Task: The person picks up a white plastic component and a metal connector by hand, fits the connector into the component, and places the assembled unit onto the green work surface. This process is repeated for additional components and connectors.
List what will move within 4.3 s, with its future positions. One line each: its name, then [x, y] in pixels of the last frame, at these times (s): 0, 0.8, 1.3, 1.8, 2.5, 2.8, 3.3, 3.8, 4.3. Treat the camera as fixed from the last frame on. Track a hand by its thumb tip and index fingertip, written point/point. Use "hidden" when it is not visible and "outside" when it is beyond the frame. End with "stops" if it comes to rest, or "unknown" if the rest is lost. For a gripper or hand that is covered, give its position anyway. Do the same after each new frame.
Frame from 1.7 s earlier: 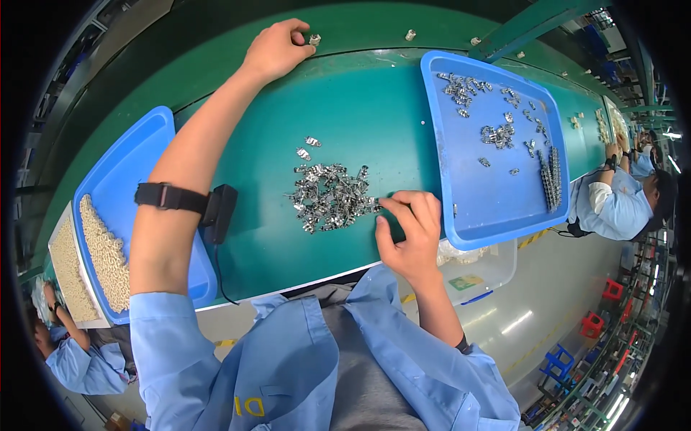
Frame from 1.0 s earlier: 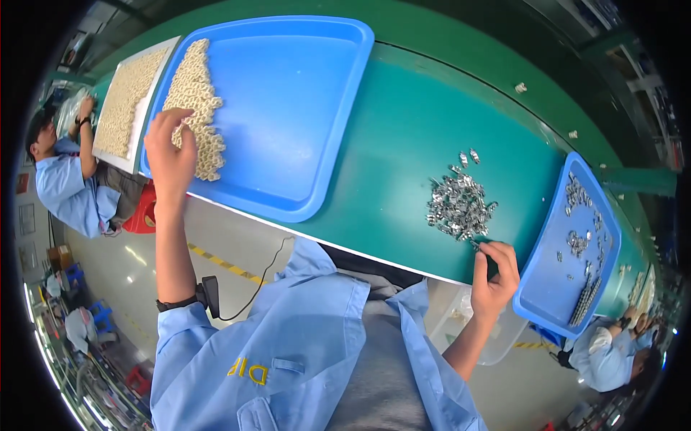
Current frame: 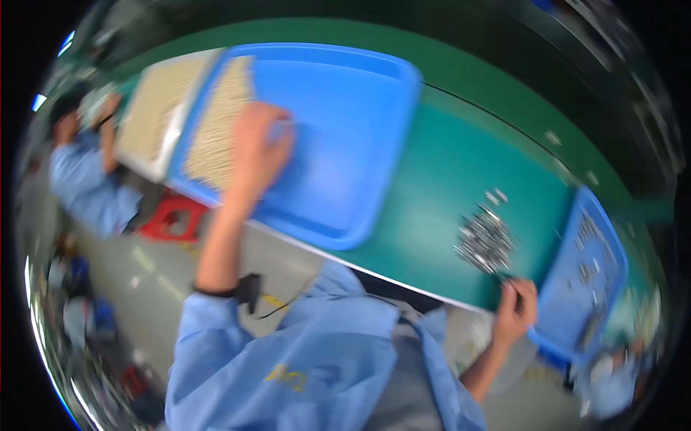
white plastic component: hidden [448, 280] [447, 282] [447, 271] [471, 286] [472, 292] [465, 298] [466, 304] [465, 274]
small metal connector: [503, 278] [463, 295] [453, 292] [455, 277] [482, 295] [475, 301] [476, 302] [479, 308] hidden
left hand: [284, 131]/[285, 119] [428, 284]/[448, 266] [429, 288]/[446, 266] [429, 282]/[449, 260] [452, 295]/[472, 272] [452, 302]/[474, 279] [450, 305]/[470, 290] [451, 311]/[467, 296] [454, 281]/[476, 259]
right hand: [509, 285]/[509, 284] [453, 308]/[479, 301] [443, 307]/[468, 297] [453, 284]/[469, 278] [488, 303]/[498, 298] [486, 305]/[487, 305] [486, 303]/[483, 302] [486, 311]/[485, 308] [467, 285]/[475, 270]

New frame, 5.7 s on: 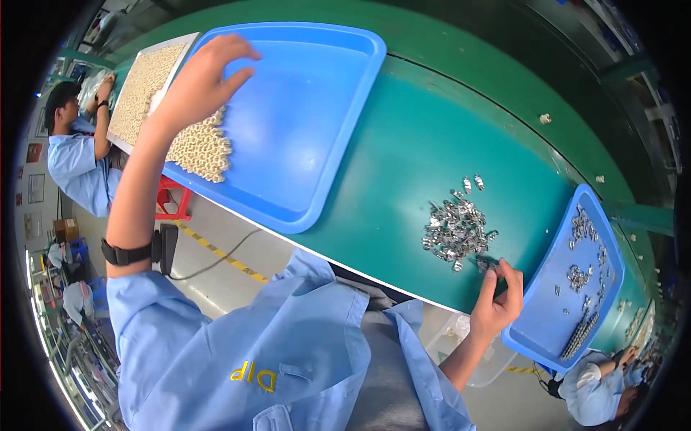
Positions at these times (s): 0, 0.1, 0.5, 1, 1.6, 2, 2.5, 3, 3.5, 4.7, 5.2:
white plastic component: hidden hidden hidden [249, 114] [426, 273] [425, 281] [442, 256] [535, 101] [543, 113] stops
small metal connector: [485, 264] [485, 264] [485, 264] [479, 262] [450, 294] [430, 294] hidden hidden hidden hidden hidden
white plastic component: hidden hidden hidden hidden hidden hidden hidden hidden hidden [221, 71] [295, 117]
left hand: [255, 69]/[261, 55] [229, 86]/[230, 73] [224, 98]/[213, 96] [246, 124]/[245, 109] [410, 257]/[431, 252] [409, 266]/[431, 264] [421, 253]/[437, 243] [525, 102]/[524, 92] [514, 97]/[519, 73] [221, 78]/[217, 75] [289, 121]/[288, 118]
right hand: [490, 273]/[494, 273] [491, 272]/[494, 271] [499, 274]/[509, 265] [478, 271]/[487, 264] [443, 307]/[456, 303] [418, 300]/[429, 306] [430, 288]/[448, 269] [473, 268]/[481, 258] [487, 274]/[490, 270] [489, 272]/[494, 267] [491, 267]/[492, 257]

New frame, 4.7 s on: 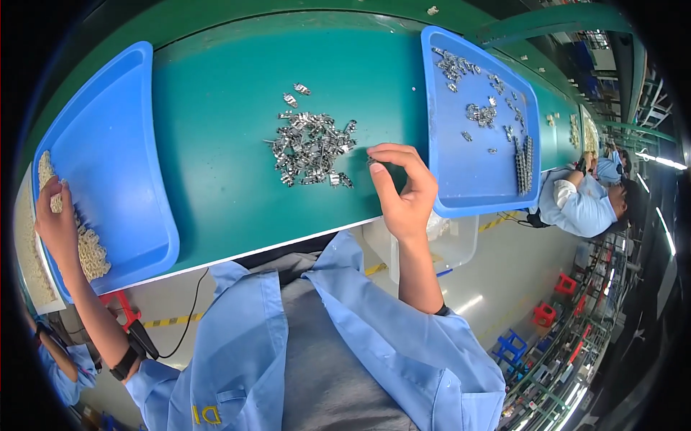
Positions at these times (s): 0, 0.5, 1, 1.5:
white plastic component: [58, 181] [115, 170] [151, 174] [190, 192]
small metal connector: [370, 161] [361, 162] [363, 170] [365, 178]
left hand: [62, 186]/[59, 187] [114, 177]/[111, 176] [150, 183]/[146, 179] [194, 199]/[183, 179]
right hand: [376, 164]/[376, 156] [375, 158]/[369, 149] [372, 167]/[364, 154] [365, 180]/[367, 175]

